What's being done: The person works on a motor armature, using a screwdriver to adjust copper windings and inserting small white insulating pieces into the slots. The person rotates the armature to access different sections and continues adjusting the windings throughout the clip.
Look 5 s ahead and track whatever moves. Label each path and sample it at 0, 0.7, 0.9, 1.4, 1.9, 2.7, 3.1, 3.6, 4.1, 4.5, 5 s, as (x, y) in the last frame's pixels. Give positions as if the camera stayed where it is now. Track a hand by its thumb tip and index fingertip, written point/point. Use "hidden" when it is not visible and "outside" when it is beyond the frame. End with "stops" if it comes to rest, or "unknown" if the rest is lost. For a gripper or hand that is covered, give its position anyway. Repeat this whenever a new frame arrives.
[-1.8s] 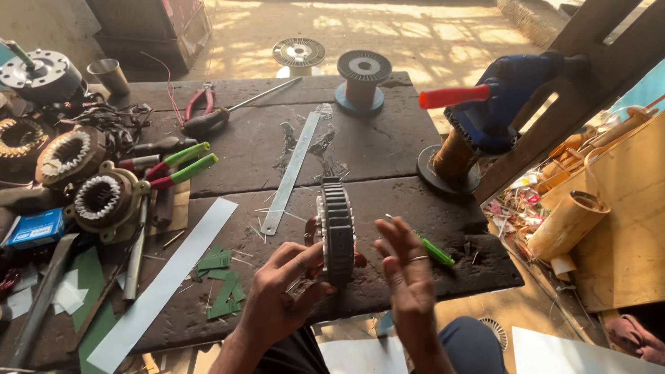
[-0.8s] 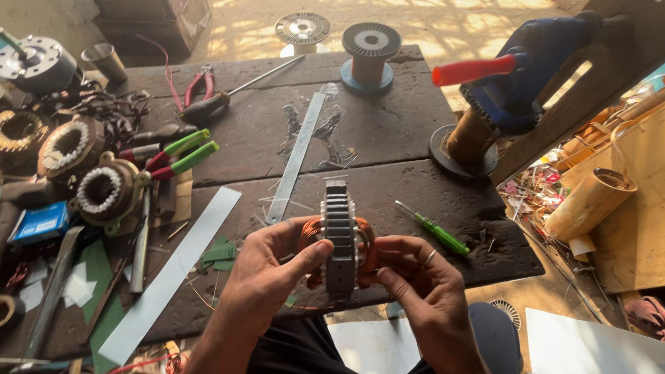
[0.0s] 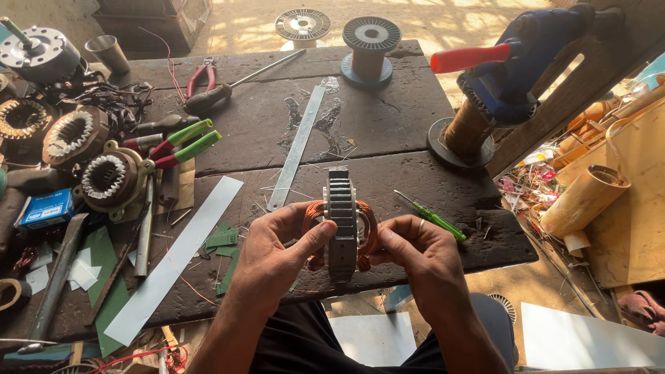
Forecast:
motor stator with copper windings: (341, 224) (342, 221) (340, 220) (338, 219) (340, 222) (337, 222) (328, 218) (328, 218) (337, 220) (340, 222) (340, 225)
left hand: (330, 228)/(334, 213) (331, 231)/(332, 213) (330, 230)/(330, 212) (325, 232)/(327, 208) (329, 236)/(328, 209) (318, 225)/(328, 211) (211, 189)/(247, 173) (264, 173)/(275, 160) (302, 206)/(319, 208) (313, 205)/(323, 210) (327, 267)/(310, 207)
right hand: (385, 232)/(375, 235) (370, 197)/(366, 202) (382, 193)/(371, 195) (355, 261)/(381, 210) (363, 224)/(359, 192) (362, 199)/(360, 212) (448, 179)/(410, 165) (408, 165)/(368, 137) (350, 174)/(332, 163) (352, 177)/(335, 167) (366, 220)/(366, 202)

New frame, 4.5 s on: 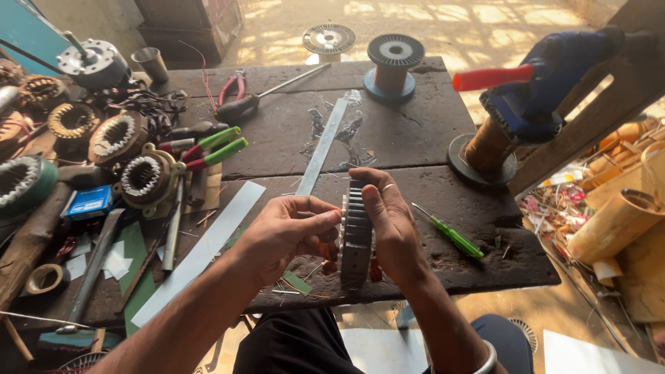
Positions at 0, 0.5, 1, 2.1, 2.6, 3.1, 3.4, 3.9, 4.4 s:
motor stator with copper windings: (356, 233) (356, 235) (350, 233) (360, 224) (360, 224) (360, 224) (368, 224) stops
left hand: (330, 214)/(340, 219) (341, 276)/(327, 216) (357, 310)/(314, 220) (239, 262)/(240, 261) unknown
right hand: (370, 189)/(353, 178) (382, 232)/(383, 214) (370, 272)/(367, 235) (377, 257)/(384, 221) (385, 267)/(395, 268) (389, 250)/(399, 220) (385, 246)/(381, 223) (380, 242)/(384, 230) (397, 244)/(407, 234)

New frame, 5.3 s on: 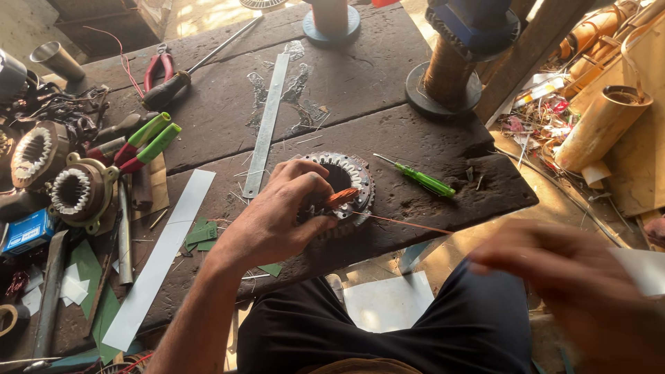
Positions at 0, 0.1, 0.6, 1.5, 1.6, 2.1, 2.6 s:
left hand: (334, 227)/(330, 203) (326, 226)/(326, 204) (321, 218)/(323, 200) (306, 227)/(306, 214) (299, 224)/(299, 212) (298, 197)/(316, 177) (297, 192)/(314, 184)
right hand: (513, 261)/(497, 265) (590, 269)/(576, 266) (563, 260)/(569, 244) (368, 220)/(371, 212) (369, 213)/(371, 206) (335, 217)/(333, 198) (312, 220)/(321, 197)

